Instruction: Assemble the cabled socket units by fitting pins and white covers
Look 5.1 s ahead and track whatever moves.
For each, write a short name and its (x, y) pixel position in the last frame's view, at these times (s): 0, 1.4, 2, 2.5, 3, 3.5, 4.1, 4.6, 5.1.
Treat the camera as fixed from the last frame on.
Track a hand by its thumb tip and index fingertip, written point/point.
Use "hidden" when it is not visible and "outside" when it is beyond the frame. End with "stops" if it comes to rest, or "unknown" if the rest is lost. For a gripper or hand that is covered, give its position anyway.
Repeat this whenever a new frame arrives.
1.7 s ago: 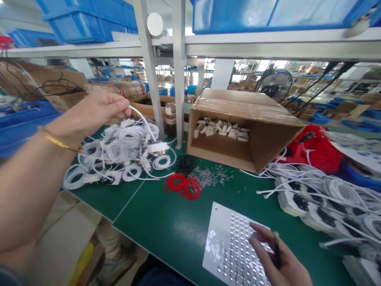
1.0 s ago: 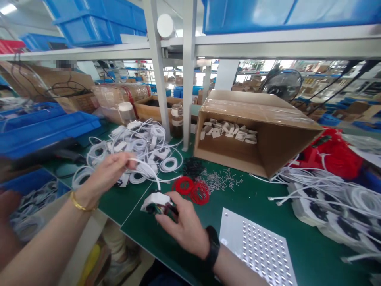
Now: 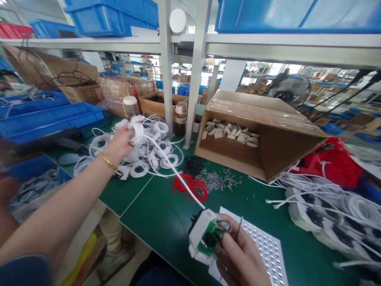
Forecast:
white socket unit with coiled cable: (207, 236) (213, 242) (206, 238) (207, 243) stops
black tweezers: (238, 231) (234, 237) (221, 236) (216, 239) (235, 228) (199, 186) (200, 190) (218, 170) (255, 196)
right hand: (220, 229)/(211, 218) (219, 232)/(214, 226) (210, 234)/(210, 226) (218, 237)/(209, 232) (225, 224)/(222, 220) (197, 195)/(197, 195) (198, 197)/(199, 198) (208, 174)/(209, 179) (247, 198)/(251, 204)

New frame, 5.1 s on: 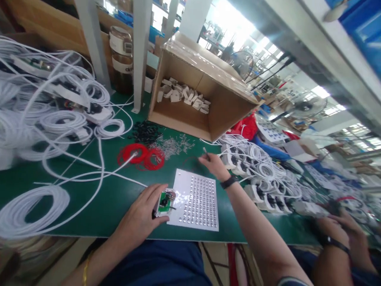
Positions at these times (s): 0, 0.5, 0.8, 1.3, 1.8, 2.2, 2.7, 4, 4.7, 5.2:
black tweezers: (207, 155) (195, 156) (208, 158) (171, 199) (180, 184) (176, 176) (163, 178) (177, 197) (179, 199) (199, 182)
thin red sealing ring: hidden (197, 167) (197, 156) (163, 199) (164, 200) (163, 198) (162, 198) (161, 201) (164, 196) (165, 196)
left hand: (163, 215)/(167, 187) (166, 209)/(160, 182) (167, 210)/(159, 182) (168, 211)/(163, 188) (169, 215)/(164, 188) (167, 215)/(155, 182) (166, 213)/(153, 195) (156, 190)/(157, 186) (159, 207)/(158, 178) (159, 207)/(158, 179)
right hand: (200, 158)/(202, 162) (196, 162)/(196, 163) (203, 160)/(203, 164) (166, 203)/(163, 206) (173, 189)/(174, 193) (168, 184)/(169, 186) (161, 184)/(163, 185) (169, 203)/(164, 199) (168, 205)/(164, 198) (187, 183)/(185, 189)

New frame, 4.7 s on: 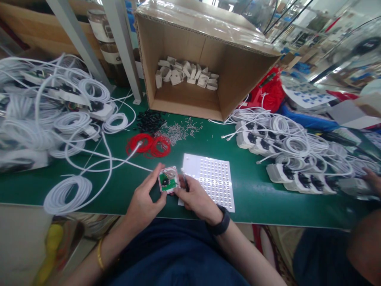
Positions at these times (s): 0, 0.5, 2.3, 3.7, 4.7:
white socket unit with coiled cable: (169, 180) (170, 180) (172, 180) (172, 179) (180, 199)
black tweezers: (185, 182) (204, 165) (172, 122) (198, 168) (226, 196)
thin red sealing ring: (169, 180) (170, 180) (172, 180) (172, 179) (180, 199)
left hand: (165, 190)/(161, 164) (167, 190)/(162, 165) (167, 186)/(166, 168) (172, 187)/(169, 167) (176, 210)/(186, 183)
right hand: (172, 189)/(170, 182) (190, 166)/(190, 172) (168, 125)/(166, 127) (190, 165)/(189, 170) (214, 189)/(213, 192)

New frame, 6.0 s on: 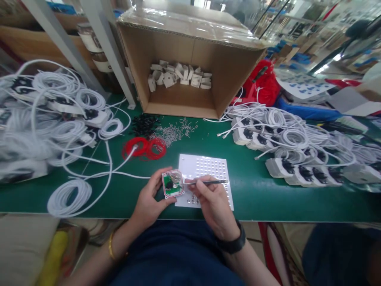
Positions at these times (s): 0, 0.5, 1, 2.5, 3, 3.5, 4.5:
white socket unit with coiled cable: (173, 184) (173, 184) (172, 183) hidden hidden (176, 184) (178, 178)
white plastic socket cover: hidden hidden hidden (199, 78) (190, 87) (227, 165) (186, 174)
right hand: (199, 183)/(201, 183) (191, 180)/(194, 181) (189, 182)/(191, 182) (196, 70)/(200, 69) (194, 82)/(193, 81) (225, 167)/(226, 153) (186, 170)/(180, 162)

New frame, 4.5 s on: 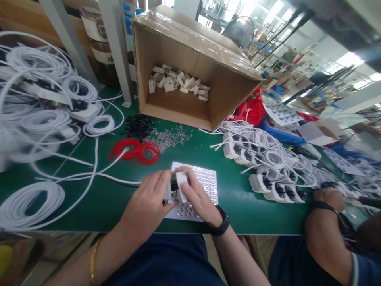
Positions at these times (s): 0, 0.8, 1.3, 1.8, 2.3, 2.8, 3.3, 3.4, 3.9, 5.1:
white socket unit with coiled cable: (171, 188) (160, 188) (157, 189) (160, 182) (157, 193) stops
black tweezers: hidden (180, 184) (179, 185) (174, 181) (194, 142) (187, 150) (174, 169) (174, 171) (168, 181) (181, 144)
white plastic socket cover: (182, 186) (162, 184) (159, 186) (158, 190) hidden hidden hidden hidden hidden hidden
left hand: (173, 196)/(171, 173) (157, 192)/(154, 163) (156, 173)/(161, 173) (144, 170)/(149, 153) (163, 132)/(160, 130) (168, 132)/(164, 133) (127, 180)/(118, 174) (125, 186)/(119, 182) (143, 186)/(144, 188) (139, 193)/(143, 194)
right hand: (184, 182)/(177, 172) (161, 194)/(161, 185) (154, 198)/(162, 186) (172, 189)/(162, 179) (186, 150)/(186, 150) (179, 157)/(177, 155) (165, 177)/(163, 177) (165, 178)/(162, 178) (171, 182)/(160, 184) (176, 150)/(174, 150)

